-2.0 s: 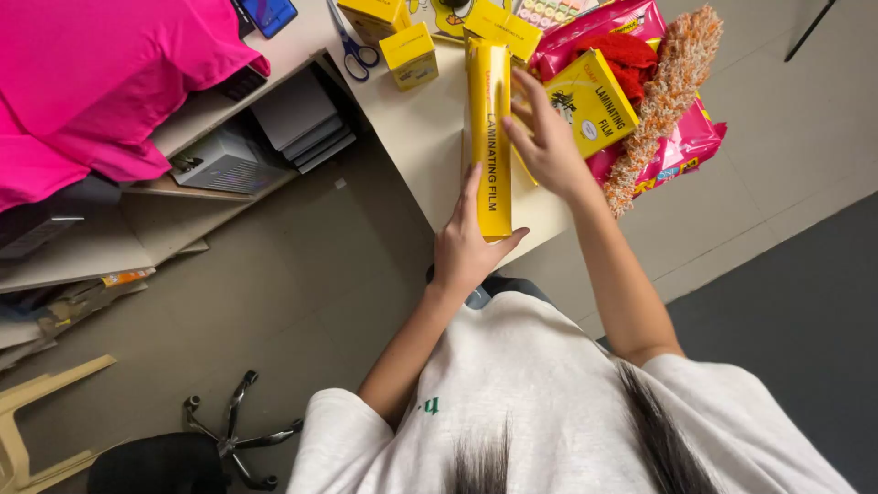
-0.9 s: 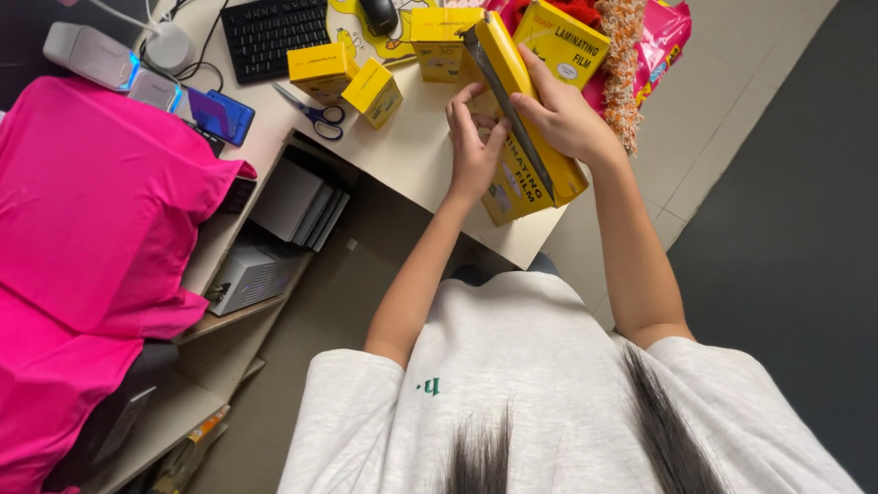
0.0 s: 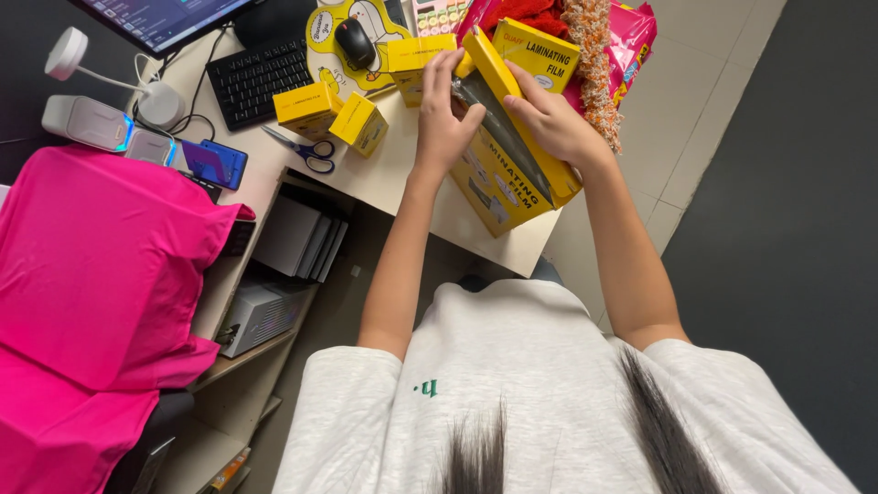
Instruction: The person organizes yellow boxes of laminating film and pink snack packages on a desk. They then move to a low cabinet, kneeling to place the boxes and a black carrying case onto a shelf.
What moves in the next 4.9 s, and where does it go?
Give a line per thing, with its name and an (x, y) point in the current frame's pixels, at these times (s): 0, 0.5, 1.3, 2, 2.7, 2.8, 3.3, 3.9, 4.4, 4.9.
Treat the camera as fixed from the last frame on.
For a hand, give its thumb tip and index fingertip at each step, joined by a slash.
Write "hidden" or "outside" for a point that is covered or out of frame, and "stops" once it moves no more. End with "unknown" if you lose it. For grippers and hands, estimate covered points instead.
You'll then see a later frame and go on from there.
left hand: (477, 104)/(460, 49) (469, 94)/(450, 66) (460, 82)/(456, 76) (458, 78)/(449, 60) (457, 80)/(454, 59) (460, 80)/(454, 59) (504, 142)/(464, 100) (541, 185)/(495, 128) (557, 194)/(507, 128) (531, 182)/(480, 134)
right hand: (506, 100)/(506, 63) (494, 113)/(505, 62) (493, 113)/(507, 65) (493, 117)/(512, 60) (494, 127)/(501, 67) (490, 126)/(501, 67) (497, 129)/(500, 69) (501, 130)/(499, 71) (504, 137)/(499, 72) (496, 131)/(490, 86)

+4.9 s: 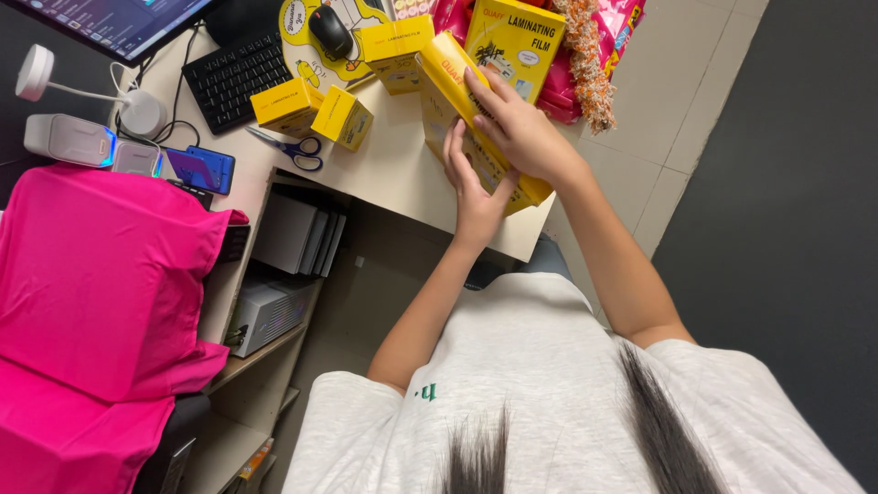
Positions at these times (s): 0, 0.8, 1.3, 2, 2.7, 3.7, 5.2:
left hand: (518, 169)/(461, 124) (470, 143)/(462, 128) (476, 148)/(469, 142) (432, 143)/(426, 138) (475, 103)/(463, 57) (465, 118)/(465, 114) (465, 119)/(463, 117)
right hand: (477, 119)/(467, 72) (480, 112)/(473, 68) (478, 112)/(473, 66) (467, 135)/(476, 63) (474, 118)/(477, 107) (495, 97)/(495, 93) (474, 119)/(476, 105)

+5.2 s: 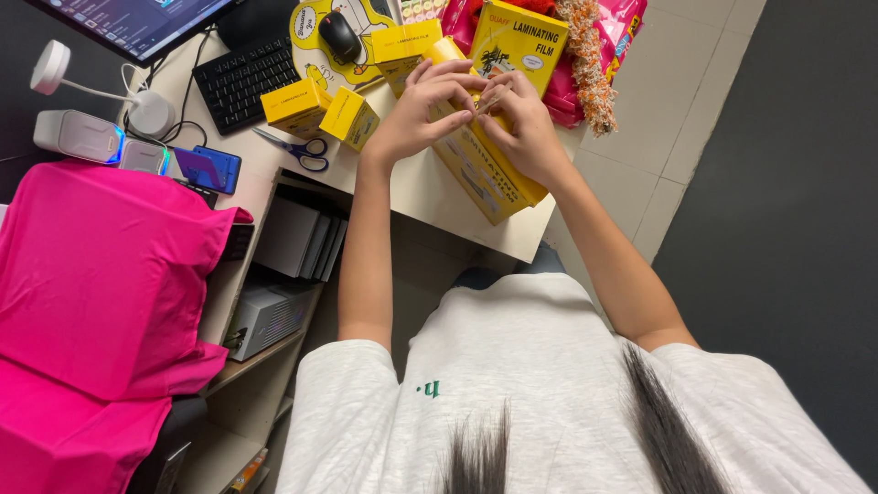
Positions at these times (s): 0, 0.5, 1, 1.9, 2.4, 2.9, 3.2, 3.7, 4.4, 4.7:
left hand: (473, 118)/(471, 116) (475, 111)/(476, 108) (481, 105)/(479, 104) (480, 118)/(480, 104) (478, 115)/(469, 107) (480, 113)/(481, 98) (480, 109)/(479, 102) (485, 105)/(480, 100) stops
right hand: (481, 118)/(483, 104) (489, 120)/(492, 106) (479, 118)/(493, 99) (488, 119)/(492, 112) (485, 126)/(493, 116) (488, 114)/(500, 106) (489, 110)/(511, 97) (497, 108)/(526, 98) stops

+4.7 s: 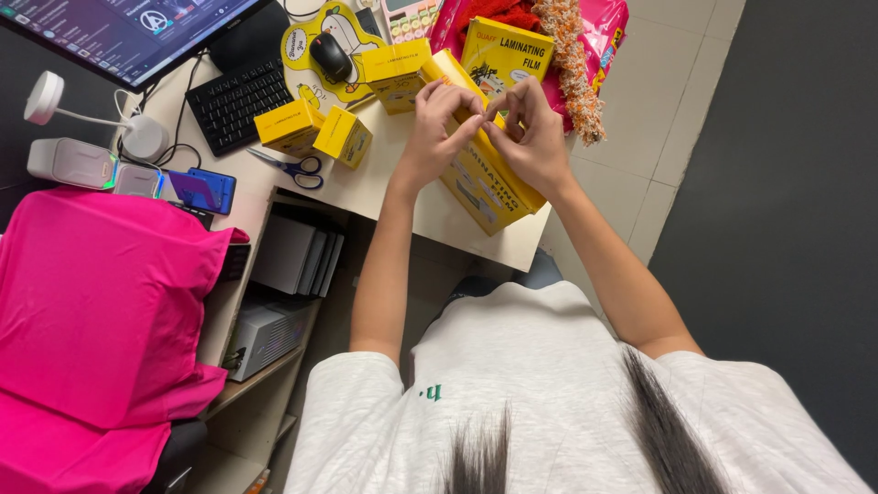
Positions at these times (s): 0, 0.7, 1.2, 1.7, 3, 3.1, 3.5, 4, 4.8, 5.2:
left hand: (479, 118)/(476, 114) (478, 114)/(472, 111) (483, 116)/(477, 114) (483, 117)/(478, 113) (485, 104)/(479, 105) (485, 104)/(479, 102) (487, 100)/(481, 101) (493, 103)/(485, 102) (492, 100)/(486, 97) (501, 111)/(492, 103)
right hand: (487, 125)/(512, 111) (482, 119)/(488, 110) (490, 116)/(495, 111) (489, 117)/(495, 110) (492, 112)/(499, 106) (495, 111)/(502, 107) (499, 107)/(505, 105) (497, 107)/(500, 111) (494, 104)/(499, 105) (504, 103)/(503, 105)

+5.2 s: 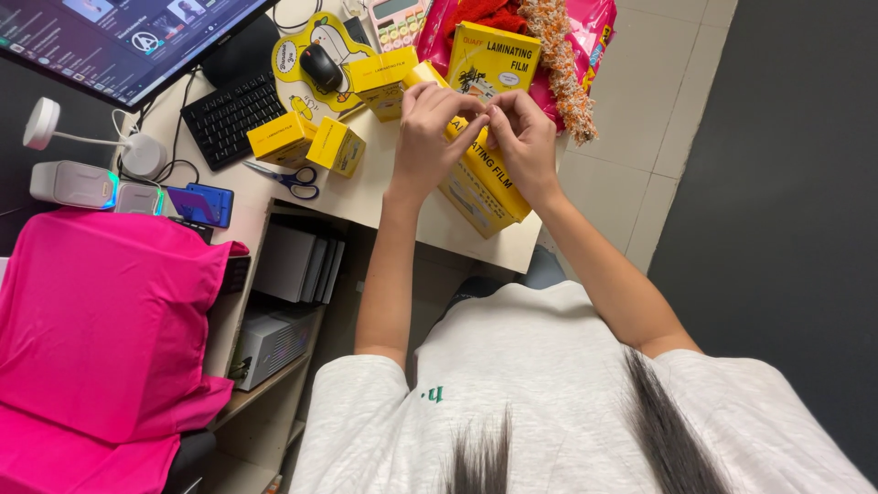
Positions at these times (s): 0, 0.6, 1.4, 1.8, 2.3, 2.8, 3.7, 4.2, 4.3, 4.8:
left hand: (486, 118)/(476, 110) (482, 103)/(476, 103) (479, 118)/(472, 112) (483, 116)/(474, 117) (479, 104)/(472, 103) (480, 105)/(479, 96) (479, 111)/(484, 93) (452, 130)/(470, 104) (461, 137)/(469, 106) (471, 129)/(470, 113)
right hand: (490, 108)/(489, 110) (490, 108)/(496, 116) (486, 112)/(493, 111) (490, 112)/(496, 116) (495, 107)/(497, 112) (491, 106)/(497, 107) (495, 106)/(495, 103) (499, 110)/(497, 111) (501, 112)/(495, 117) (495, 124)/(491, 130)

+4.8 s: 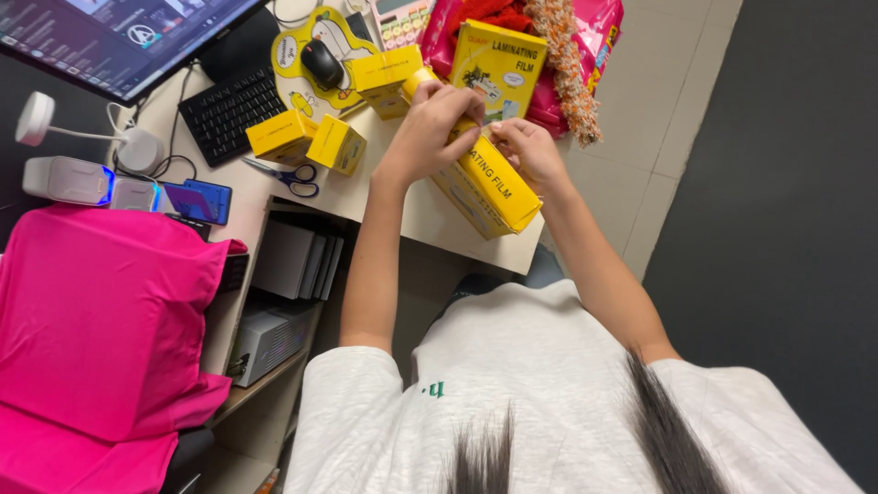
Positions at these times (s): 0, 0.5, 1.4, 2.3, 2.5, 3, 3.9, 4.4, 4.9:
large yellow laminating film box: (472, 154) (464, 154) (463, 156) (433, 171) (406, 201) (393, 235) (450, 203) (451, 196) (441, 198)
left hand: (475, 129)/(475, 113) (476, 129)/(471, 130) (477, 121)/(468, 126) (432, 197)/(411, 166) (427, 220)/(387, 193) (359, 282)/(337, 257) (390, 181)/(378, 188) (401, 188)/(375, 172) (438, 234)/(409, 251)
right hand: (499, 123)/(494, 129) (481, 131)/(475, 136) (467, 175)/(481, 134) (442, 193)/(442, 164) (435, 206)/(422, 189) (463, 210)/(480, 215) (501, 241)/(506, 251) (503, 225)/(518, 245) (476, 167)/(468, 141)

